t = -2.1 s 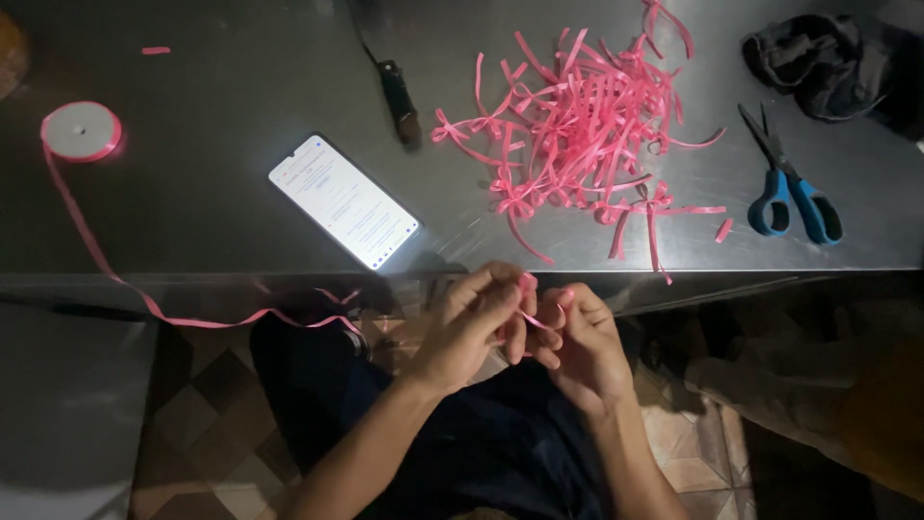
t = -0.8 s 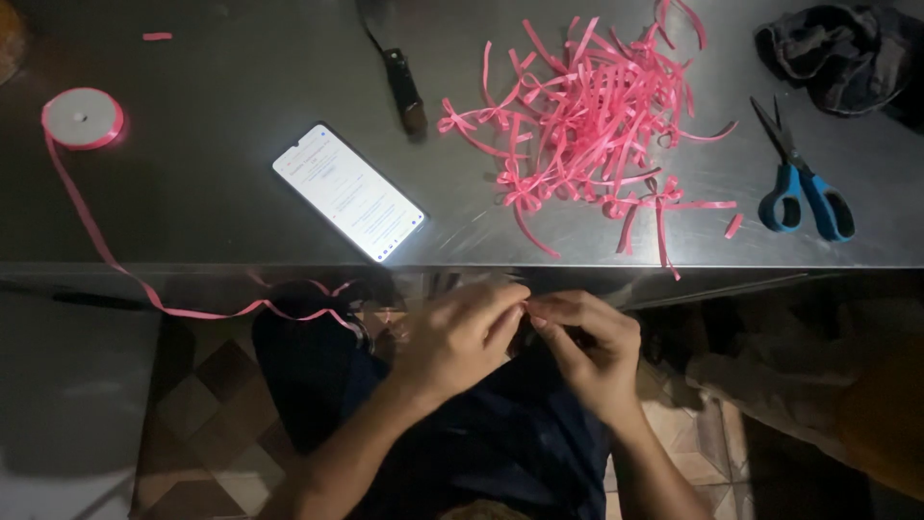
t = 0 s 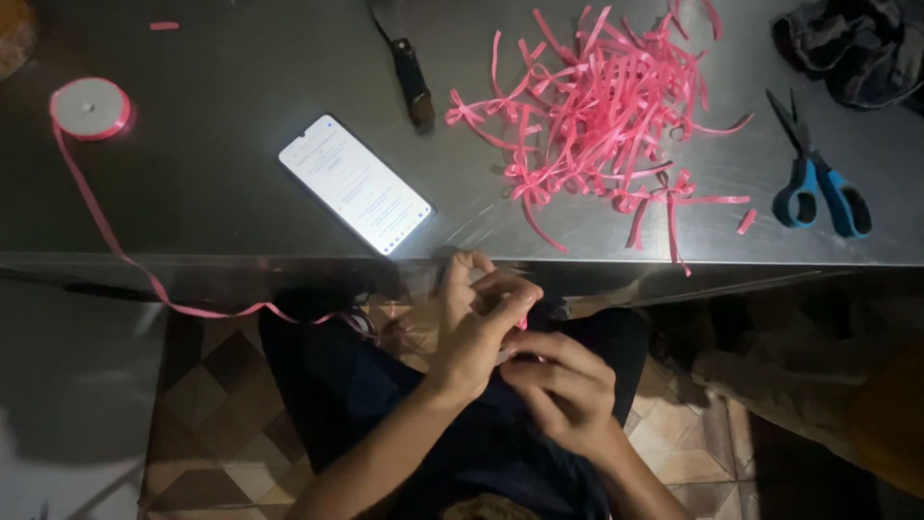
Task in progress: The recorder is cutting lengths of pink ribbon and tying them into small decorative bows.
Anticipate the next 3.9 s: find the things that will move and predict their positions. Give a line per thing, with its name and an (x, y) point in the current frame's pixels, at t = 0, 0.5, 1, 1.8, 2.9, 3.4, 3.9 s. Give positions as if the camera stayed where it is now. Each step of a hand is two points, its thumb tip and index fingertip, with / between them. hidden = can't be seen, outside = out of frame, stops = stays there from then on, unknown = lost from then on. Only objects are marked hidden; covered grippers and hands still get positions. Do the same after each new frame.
long pink ribbon: (521, 325) (539, 308) (531, 310) (548, 300) (569, 311) (584, 305) (582, 308)
left hand: (525, 292)/(495, 267) (512, 276)/(487, 244) (551, 325)/(558, 321) (542, 300)/(512, 249) (553, 314)/(557, 310) (537, 326)/(537, 330) (500, 345)/(501, 346)
right hand: (515, 366)/(513, 362) (540, 391)/(535, 384) (568, 404)/(545, 369) (543, 360)/(563, 351) (569, 317)/(565, 304) (594, 310)/(588, 302) (605, 310)/(595, 307)

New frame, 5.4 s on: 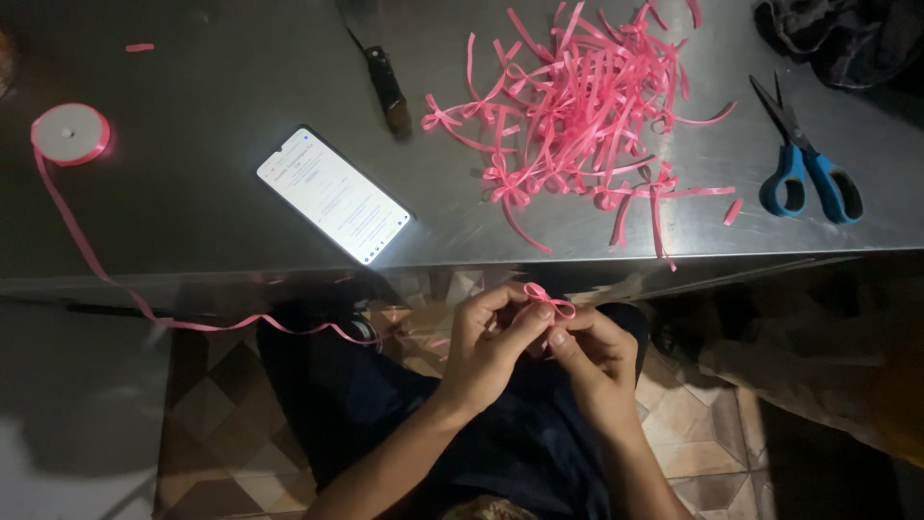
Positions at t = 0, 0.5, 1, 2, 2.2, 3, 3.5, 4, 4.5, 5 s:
blue-handled scissors: (800, 156) (800, 156) (800, 156) (800, 156) (800, 156) (800, 156) (800, 156) (809, 155) (810, 158) (828, 241)
long pink ribbon: (544, 300) (555, 316) (551, 318) (546, 343) (552, 331) (589, 294) (601, 212) (552, 191) stops
left hand: (545, 309)/(551, 311) (547, 317)/(549, 311) (538, 312)/(551, 303) (543, 329)/(544, 299) (544, 320)/(551, 310) (554, 316)/(557, 322) (553, 239)/(548, 237) (546, 196)/(543, 197) (552, 197)/(549, 197) (551, 195)/(551, 197)
right hand: (555, 335)/(550, 337) (568, 325)/(568, 310) (572, 325)/(564, 314) (549, 341)/(546, 318) (557, 331)/(561, 320) (628, 274)/(636, 271) (681, 167)/(690, 165) (773, 199)/(794, 149) (776, 197)/(816, 152) (772, 293)/(818, 236)

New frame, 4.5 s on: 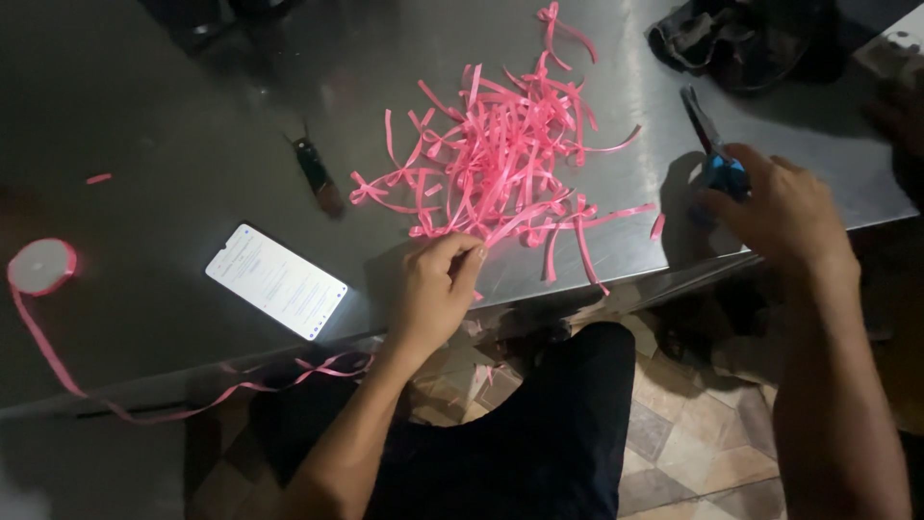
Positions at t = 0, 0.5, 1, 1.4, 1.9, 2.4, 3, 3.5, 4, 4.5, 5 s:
blue-handled scissors: (719, 162) (734, 248) (532, 329) (526, 312) (522, 300) (517, 292) (688, 183) stops
long pink ribbon: (488, 243) (487, 243) (491, 247) (486, 247) (478, 244) (477, 241) (375, 362) (390, 419) (503, 443) (482, 397) (475, 378)
left hand: (480, 249)/(478, 248) (482, 246)/(485, 247) (487, 252)/(490, 261) (484, 255)/(483, 266) (478, 251)/(478, 262) (475, 248)/(476, 258) (515, 407)/(513, 400) (499, 484)/(498, 469) (476, 434)/(481, 427) (444, 407)/(443, 404) (425, 379)/(428, 395)
right hand: (710, 199)/(736, 150) (714, 298)/(745, 235) (549, 367)/(546, 315) (546, 347)/(537, 297) (538, 331)/(532, 293) (542, 324)/(529, 291) (753, 173)/(762, 168) (467, 419)/(456, 408) (515, 395)/(516, 408) (516, 392)/(516, 398) (535, 369)/(543, 382)

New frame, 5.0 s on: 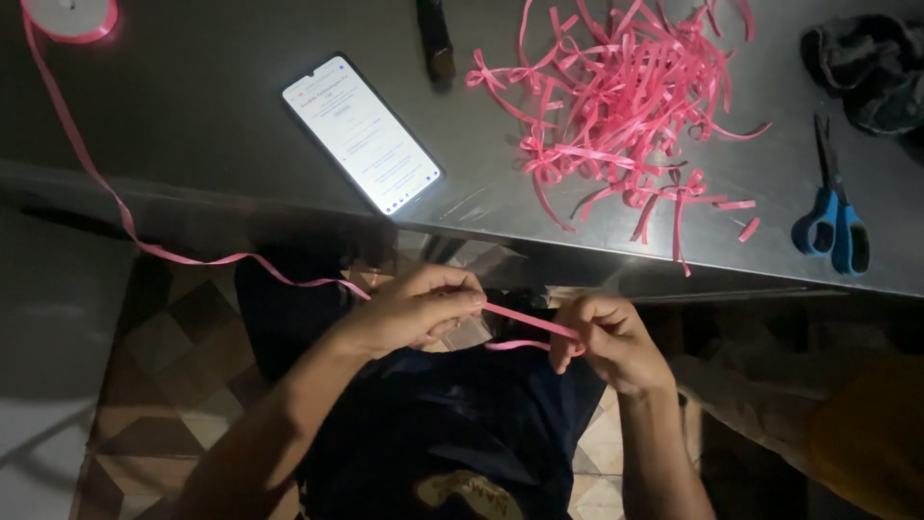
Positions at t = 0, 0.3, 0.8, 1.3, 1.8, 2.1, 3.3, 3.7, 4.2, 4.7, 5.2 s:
long pink ribbon: (525, 318) (542, 312) (522, 295) (534, 315) (526, 316) (516, 309) (504, 310) (557, 282) (550, 259) (550, 252) (550, 242)
left hand: (477, 302)/(473, 318) (472, 305)/(463, 327) (473, 292)/(492, 292) (520, 322)/(508, 300) (511, 326)/(515, 321) (502, 315)/(507, 306) (514, 273)/(512, 252) (535, 261)/(547, 210) (572, 291)/(580, 286) (564, 253)/(566, 240) (553, 250)/(559, 238)
right hand: (590, 331)/(585, 345) (645, 320)/(618, 314) (619, 291)/(591, 298) (539, 313)/(557, 300) (529, 319)/(530, 312) (518, 312)/(517, 309) (493, 358)/(497, 355) (584, 354)/(594, 349) (600, 339)/(589, 323) (591, 307)/(603, 279) (555, 290)/(543, 309)

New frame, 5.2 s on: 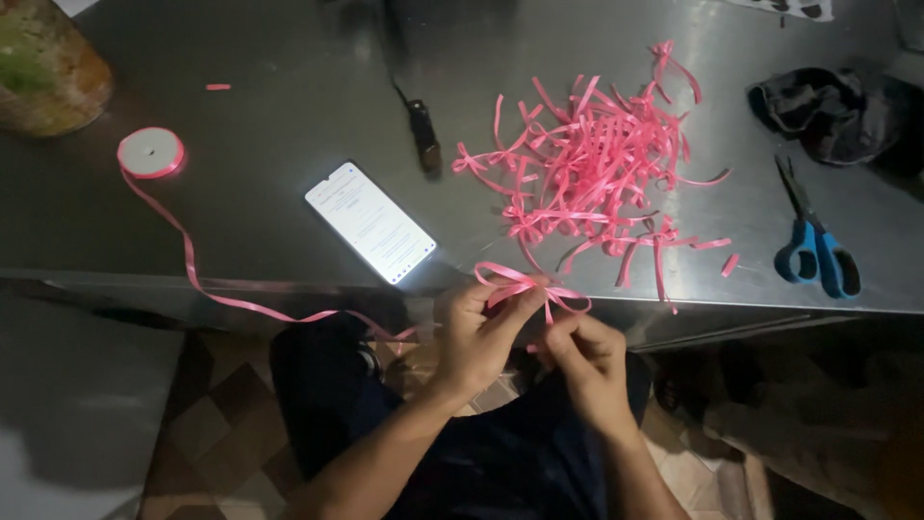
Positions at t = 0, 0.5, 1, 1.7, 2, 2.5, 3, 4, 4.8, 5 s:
long pink ribbon: (539, 287) (541, 286) (559, 298) (592, 294) (603, 291) (597, 299) (592, 299) (562, 284) stops
left hand: (537, 293)/(543, 282) (542, 281)/(551, 287) (559, 303)/(568, 301) (569, 302)/(577, 295) (566, 309)/(567, 306) (544, 323)/(546, 322) (539, 332)/(540, 324) (563, 291)/(563, 291) (565, 302)/(562, 284) (552, 288)/(556, 274)
right hand: (552, 331)/(545, 350) (542, 372)/(536, 386) (596, 330)/(591, 300) (587, 302)/(583, 286) (608, 297)/(604, 291) (628, 292)/(622, 289) (621, 288)/(618, 292) (575, 309)/(566, 309) (582, 297)/(580, 284) (579, 303)/(577, 289)

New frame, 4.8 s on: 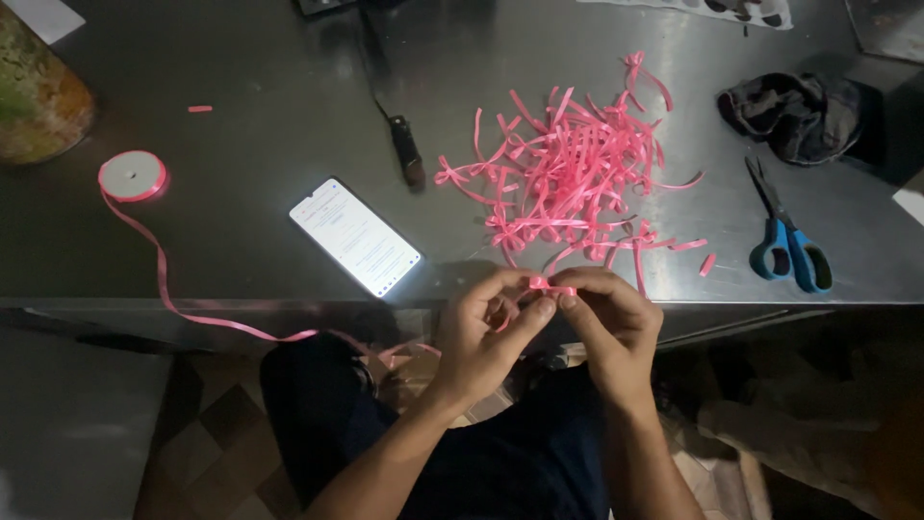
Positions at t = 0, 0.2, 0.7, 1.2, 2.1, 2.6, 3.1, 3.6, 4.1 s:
long pink ribbon: (550, 289) (549, 290) (544, 294) (548, 296) (555, 319) (563, 298) (577, 292) (572, 288) (519, 255)
left hand: (547, 303)/(544, 286) (534, 290)/(538, 276) (524, 286)/(529, 287) (533, 294)/(546, 288) (541, 307)/(529, 263) (546, 300)/(554, 307) (538, 318)/(536, 319) (516, 316)/(517, 316) (511, 262)/(509, 260)
right hand: (565, 298)/(562, 285) (562, 303)/(560, 290) (562, 305)/(559, 294) (564, 300)/(557, 287) (554, 321)/(550, 297) (570, 299)/(573, 287) (618, 271)/(625, 265) (640, 261)/(650, 255) (718, 263)/(735, 200)

